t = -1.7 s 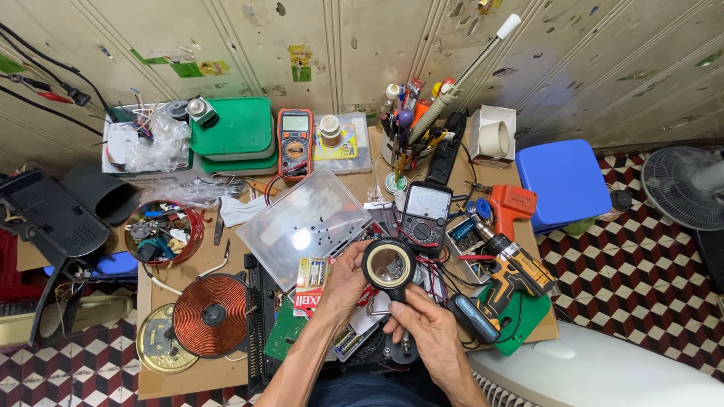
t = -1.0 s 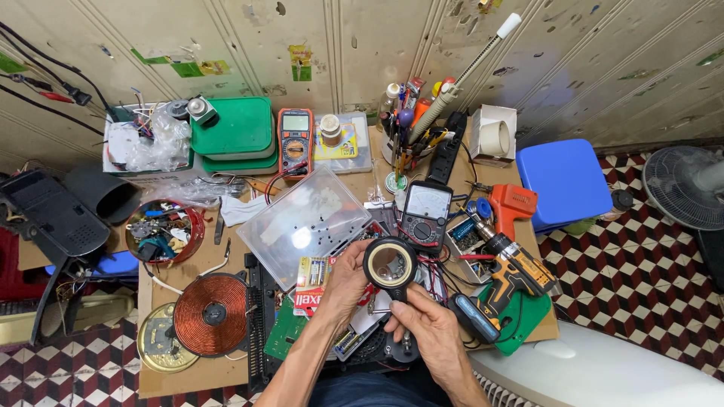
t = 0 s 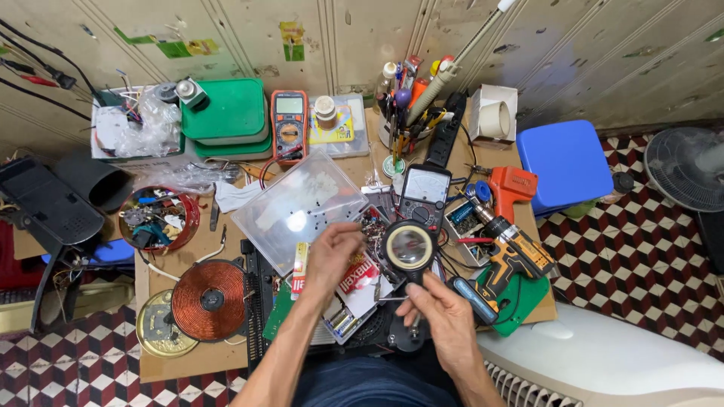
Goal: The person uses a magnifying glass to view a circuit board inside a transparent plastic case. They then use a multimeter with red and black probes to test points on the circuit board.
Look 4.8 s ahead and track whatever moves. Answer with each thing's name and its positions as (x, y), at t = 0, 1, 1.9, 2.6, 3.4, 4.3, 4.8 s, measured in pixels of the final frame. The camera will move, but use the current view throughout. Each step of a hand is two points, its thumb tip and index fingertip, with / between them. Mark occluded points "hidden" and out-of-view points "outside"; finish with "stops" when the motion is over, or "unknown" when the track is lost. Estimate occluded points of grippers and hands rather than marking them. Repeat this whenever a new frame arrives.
black magnifying glass with stand: (408, 250) (466, 268) (467, 263) stops
left hand: (359, 238)/(360, 228) (395, 254)/(390, 246) (379, 242)/(376, 237) (374, 236)/(375, 227) (375, 244)/(377, 226) (381, 246)/(378, 241) (386, 250)/(379, 245)
right hand: (414, 291)/(403, 284) (462, 306)/(449, 296) (464, 299)/(451, 299) (461, 295)/(448, 287) stops

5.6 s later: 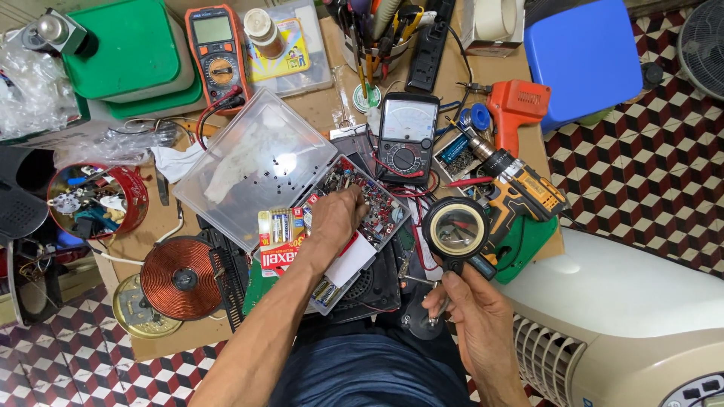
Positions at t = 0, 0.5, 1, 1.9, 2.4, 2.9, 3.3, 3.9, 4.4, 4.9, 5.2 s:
black magnifying glass with stand: (456, 232) (455, 233) (456, 232) (420, 230) (352, 244) (348, 236) (350, 242) (351, 251) (354, 253) stops
tiny electronic component: hidden hidden hidden (356, 211) (361, 242) (346, 236) (347, 239) (348, 241) stops
left hand: (364, 206)/(356, 200) (366, 210)/(359, 204) (373, 218)/(363, 214) (342, 218)/(354, 207) (336, 232)/(350, 217) (333, 219)/(349, 208) (345, 223)/(358, 213) stops
right hand: (450, 278)/(437, 261) (450, 279)/(435, 262) (450, 278)/(436, 261) (418, 280)/(403, 275) (362, 299)/(348, 283) (360, 288)/(352, 268) (363, 293)/(355, 271) (364, 305)/(354, 276) (364, 305)/(356, 279) stops

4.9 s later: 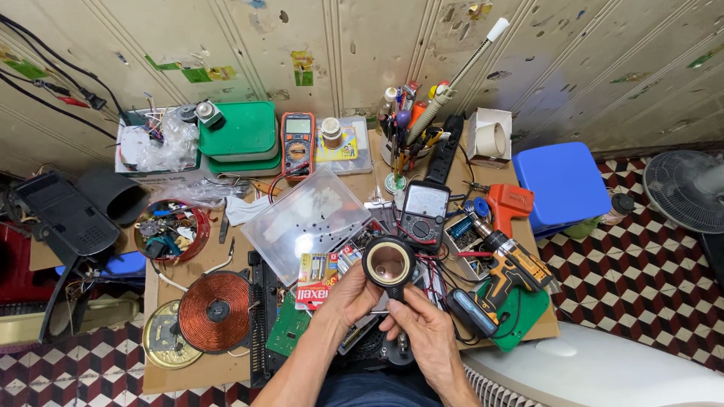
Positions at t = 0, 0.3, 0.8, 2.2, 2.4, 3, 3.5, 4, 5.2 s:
black magnifying glass with stand: (388, 266) (389, 265) (390, 265) (463, 271) stops
left hand: (378, 255)/(386, 251) (379, 254)/(386, 250) (379, 254)/(387, 248) (383, 272)/(385, 257) (384, 273)/(390, 268) (384, 254)/(389, 252) (389, 269)/(390, 268) stops
right hand: (392, 306)/(386, 292) (392, 306)/(386, 291) (394, 304)/(387, 286) (458, 303)/(445, 298) stops

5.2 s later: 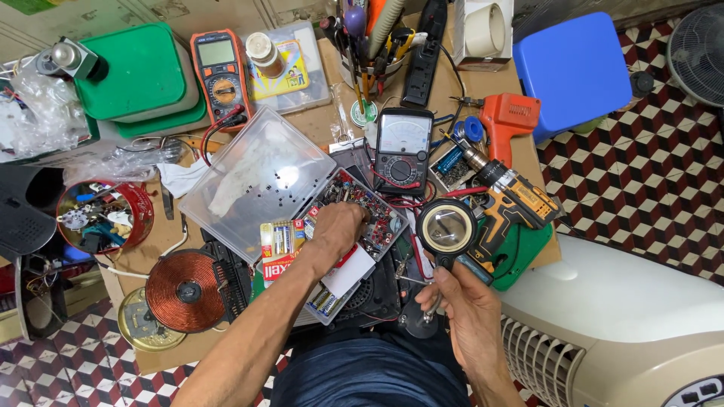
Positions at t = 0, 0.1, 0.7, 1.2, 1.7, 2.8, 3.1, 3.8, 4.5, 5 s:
black magnifying glass with stand: (446, 231) (445, 230) (447, 231) (453, 223) (448, 227) (431, 227) (404, 219) (344, 237) (337, 238) (337, 241)
left hand: (360, 227)/(362, 224) (364, 228)/(362, 222) (362, 226)/(360, 224) (349, 227)/(347, 227) (367, 224)/(364, 224) (348, 214)/(354, 206) (345, 225)/(352, 208) (331, 231)/(331, 209) (328, 230)/(323, 205) (328, 230)/(323, 205)
right hand: (439, 273)/(426, 260) (439, 274)/(427, 264) (441, 273)/(429, 259) (449, 267)/(436, 251) (443, 269)/(430, 252) (428, 273)/(413, 254) (403, 268)/(387, 249) (355, 287)/(345, 273) (348, 290)/(339, 271) (346, 291)/(337, 271)

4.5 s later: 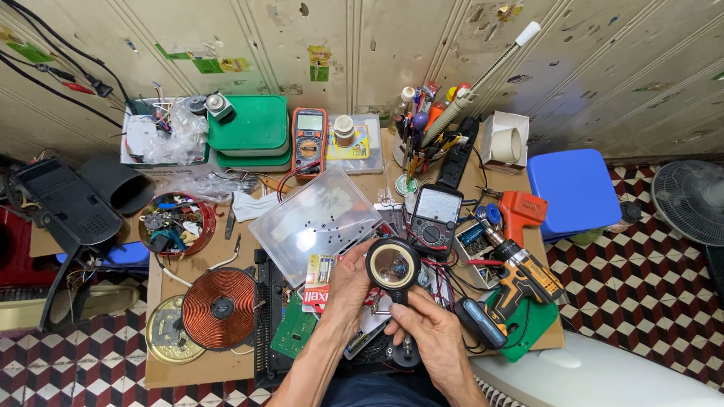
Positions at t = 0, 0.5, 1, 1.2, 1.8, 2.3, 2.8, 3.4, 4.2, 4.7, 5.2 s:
black magnifying glass with stand: (393, 267) (393, 268) (394, 269) (395, 269) (397, 269) (398, 267) (504, 278) (479, 295) (491, 289) (489, 288) (418, 277)
left hand: (385, 260)/(381, 242) (385, 260)/(381, 242) (386, 262)/(383, 246) (385, 261)/(384, 249) (388, 261)/(385, 249) (389, 262)/(388, 249) (370, 279)/(374, 277) (402, 271)/(403, 270) (399, 273)/(395, 274) (409, 264)/(404, 263) (400, 263)/(412, 258)
right hand: (395, 310)/(387, 296) (394, 310)/(387, 295) (396, 312)/(388, 301) (396, 312)/(387, 302) (398, 312)/(390, 299) (399, 310)/(392, 297) (491, 317)/(480, 305) (472, 329)/(459, 317) (483, 321)/(470, 310) (481, 320)/(468, 308) (421, 323)/(409, 307)

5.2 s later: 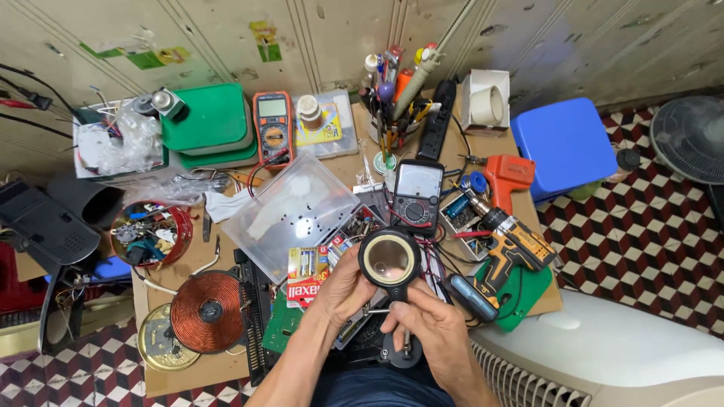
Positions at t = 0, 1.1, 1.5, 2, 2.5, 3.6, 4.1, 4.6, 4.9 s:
black magnifying glass with stand: (390, 261) (369, 257) (369, 256) (368, 256) (441, 233) (333, 100) (325, 47) (322, 49) (330, 47)
left hand: (373, 248)/(386, 240) (360, 250)/(371, 242) (361, 249)/(371, 241) (359, 247)/(371, 239) (323, 248)/(331, 249) unknown
right hand: (396, 309)/(384, 293) (381, 304)/(370, 285) (381, 302)/(370, 285) (380, 301)/(369, 284) (442, 272)/(443, 260) (331, 132)/(341, 136) (320, 77)/(332, 82) (311, 82)/(324, 90) (322, 80)/(333, 83)

